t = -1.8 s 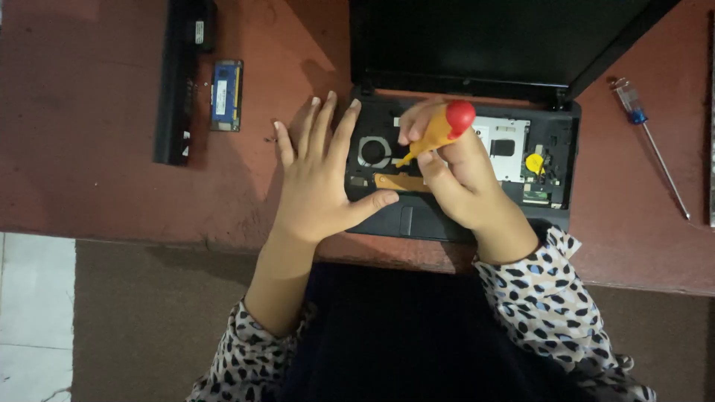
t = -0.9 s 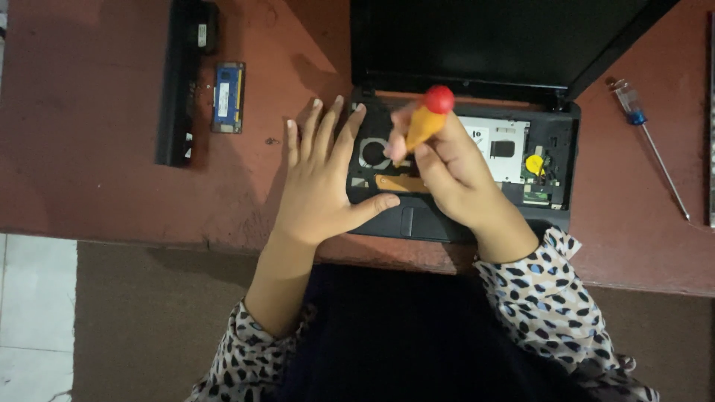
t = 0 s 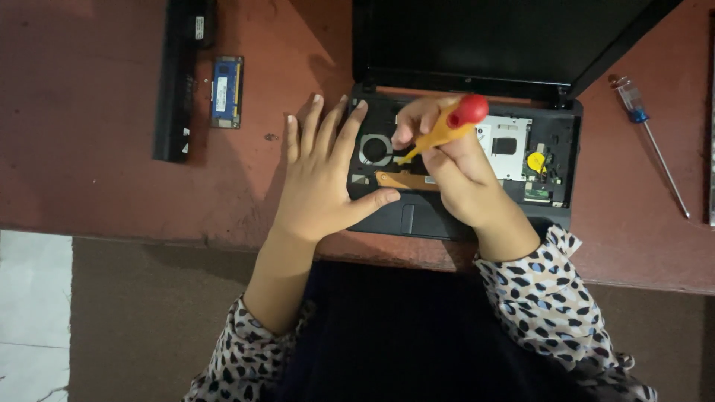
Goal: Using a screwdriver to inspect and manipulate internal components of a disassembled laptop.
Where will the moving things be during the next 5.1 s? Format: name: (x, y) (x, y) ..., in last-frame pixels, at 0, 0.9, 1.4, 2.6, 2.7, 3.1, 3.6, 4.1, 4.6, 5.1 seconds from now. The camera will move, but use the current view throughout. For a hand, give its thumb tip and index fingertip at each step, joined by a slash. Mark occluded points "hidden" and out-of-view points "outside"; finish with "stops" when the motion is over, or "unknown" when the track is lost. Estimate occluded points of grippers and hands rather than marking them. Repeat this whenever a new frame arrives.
yellow screwdriver with red cap: (447, 127) (436, 124) (440, 117) (437, 125) (421, 128) (447, 126) (447, 109) (427, 117) (455, 116) (455, 119)
left hand: (400, 195)/(363, 107) (400, 193)/(365, 108) (400, 194)/(365, 109) (399, 193)/(364, 108) (399, 191)/(364, 108) (399, 192)/(364, 108) (399, 193)/(364, 108) (399, 192)/(366, 109) (399, 192)/(366, 110) (381, 169)/(375, 172)
right hand: (427, 142)/(418, 138) (409, 145)/(419, 126) (429, 139)/(404, 116) (407, 144)/(403, 131) (403, 152)/(413, 111) (417, 147)/(415, 139) (433, 132)/(417, 107) (408, 148)/(422, 78) (436, 140)/(421, 104) (434, 143)/(422, 111)

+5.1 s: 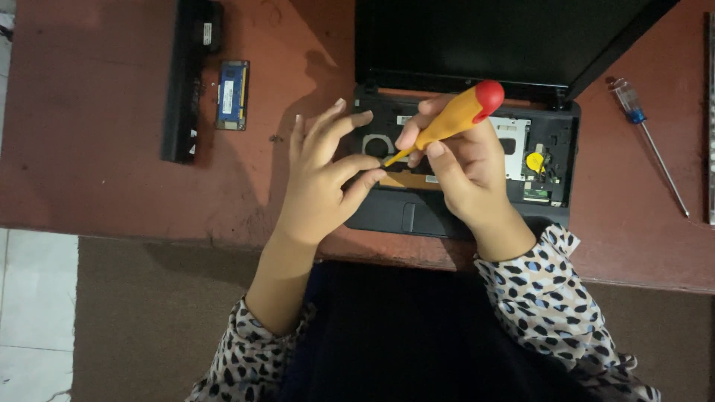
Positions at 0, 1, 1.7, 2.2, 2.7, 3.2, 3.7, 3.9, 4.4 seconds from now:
yellow screwdriver with red cap: (454, 118) (574, 145) (523, 159) (532, 156) (506, 176) (538, 151) (538, 147) (531, 157) (539, 141)
tiny dark screw: (383, 166) (279, 140) stops
left hand: (383, 169)/(377, 172) (279, 140)/(279, 132) (283, 139)/(277, 126) (424, 177)/(396, 110) (416, 175)/(392, 111) stops
right hand: (434, 141)/(422, 112) (539, 161)/(558, 135) (488, 180)/(520, 154) (500, 170)/(495, 172) (483, 192)/(488, 159) (490, 166)/(492, 162) (514, 164)/(501, 153) (494, 165)/(494, 162) (516, 159)/(505, 131)

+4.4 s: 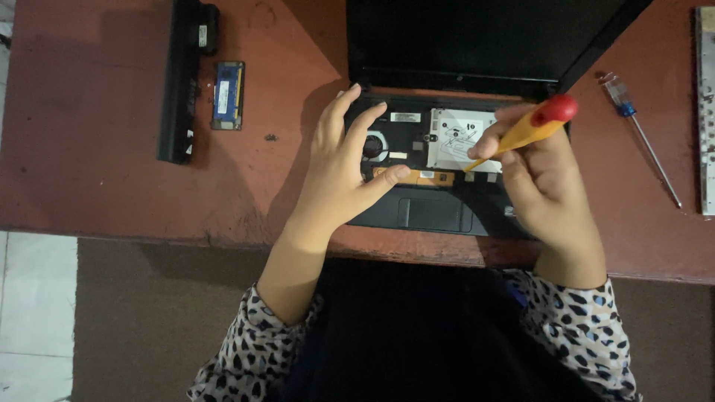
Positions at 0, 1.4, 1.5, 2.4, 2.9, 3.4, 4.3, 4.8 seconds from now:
yellow screwdriver with red cap: (528, 131) (524, 140) (536, 147) (534, 161) (533, 158) (529, 145) (532, 156) (527, 141)
right hand: (507, 149)/(496, 121) (498, 160)/(494, 126) (505, 163)/(501, 149) (487, 169)/(500, 159) (484, 171)/(500, 165) (502, 159)/(491, 153) (489, 165)/(497, 157) (509, 158)/(501, 139)

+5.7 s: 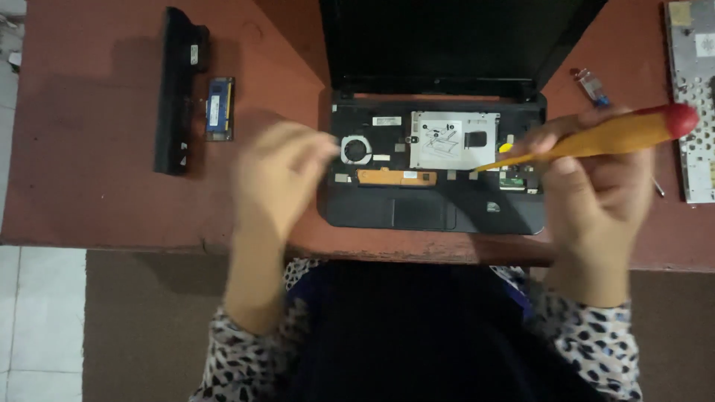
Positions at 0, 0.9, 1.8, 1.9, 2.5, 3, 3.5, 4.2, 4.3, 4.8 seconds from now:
yellow screwdriver with red cap: (609, 137) (590, 143) (579, 143) (577, 140) (578, 148) (564, 135) (562, 160) (575, 151) (566, 151) (594, 155)
tiny dark screw: (337, 146) (277, 136) (270, 142) stops
left hand: (334, 148)/(333, 147) (274, 141)/(276, 137) (401, 179)/(385, 122) (396, 180)/(387, 122) (396, 187)/(388, 127) (393, 188)/(386, 131) stops
right hand: (558, 156)/(592, 109) (554, 155)/(585, 128) (531, 158)/(544, 131) (534, 159)/(558, 121) (533, 154)/(541, 155) (537, 155)/(543, 115) (517, 166)/(528, 146) (529, 161)/(538, 146) (532, 171)/(554, 124) (545, 156)/(558, 156)

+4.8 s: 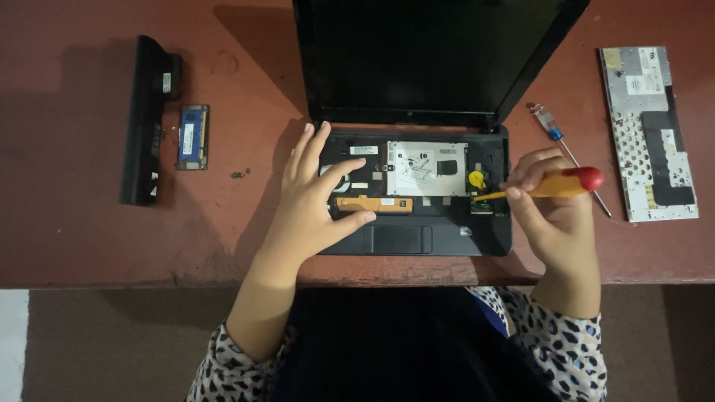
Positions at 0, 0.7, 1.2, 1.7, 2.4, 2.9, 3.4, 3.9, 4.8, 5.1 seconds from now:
yellow screwdriver with red cap: (553, 185) (551, 188) (539, 184) (525, 170) (551, 172) (546, 173) (538, 173) (544, 175) (537, 189) (541, 174)
right hand: (511, 185)/(522, 186) (511, 191)/(525, 184) (511, 193)/(512, 185) (510, 187)/(508, 159) (531, 184)/(540, 159) (526, 186)/(533, 161) (519, 186)/(526, 160) (522, 185)/(534, 162) (497, 194)/(513, 178) (524, 186)/(525, 166)

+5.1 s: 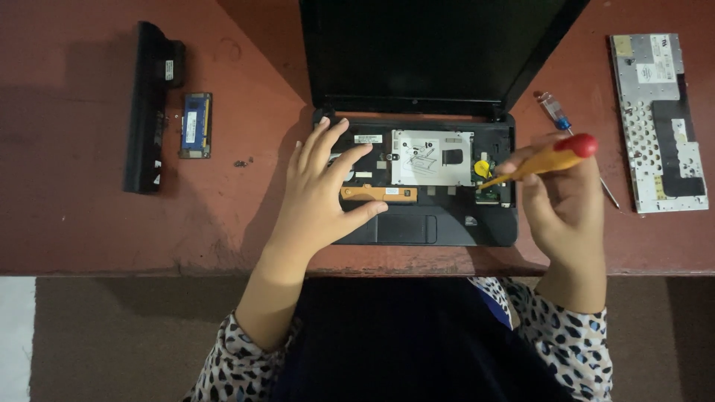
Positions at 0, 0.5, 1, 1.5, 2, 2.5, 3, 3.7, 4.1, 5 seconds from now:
yellow screwdriver with red cap: (547, 160) (554, 161) (588, 175) (587, 182) (604, 147) (595, 147) (573, 137) (578, 136) (585, 152) (584, 142)
tiny dark screw: hidden hidden (471, 195) (387, 188) (266, 149) stops
left hand: (385, 205)/(370, 149) (384, 204)/(370, 149) (401, 209)/(392, 156) (370, 193)/(383, 192) (261, 153)/(264, 141) (260, 153)/(263, 143) (297, 148)/(282, 129) (370, 184)/(342, 124) (368, 184)/(343, 128) (367, 183)/(345, 131)
right hand: (529, 172)/(530, 152) (523, 173)/(540, 145) (541, 181)/(581, 153) (543, 187)/(573, 156) (570, 146)/(607, 123) (562, 142)/(606, 128) (539, 149)/(534, 143) (549, 149)/(554, 129) (541, 151)/(558, 140) (545, 154)/(574, 120)

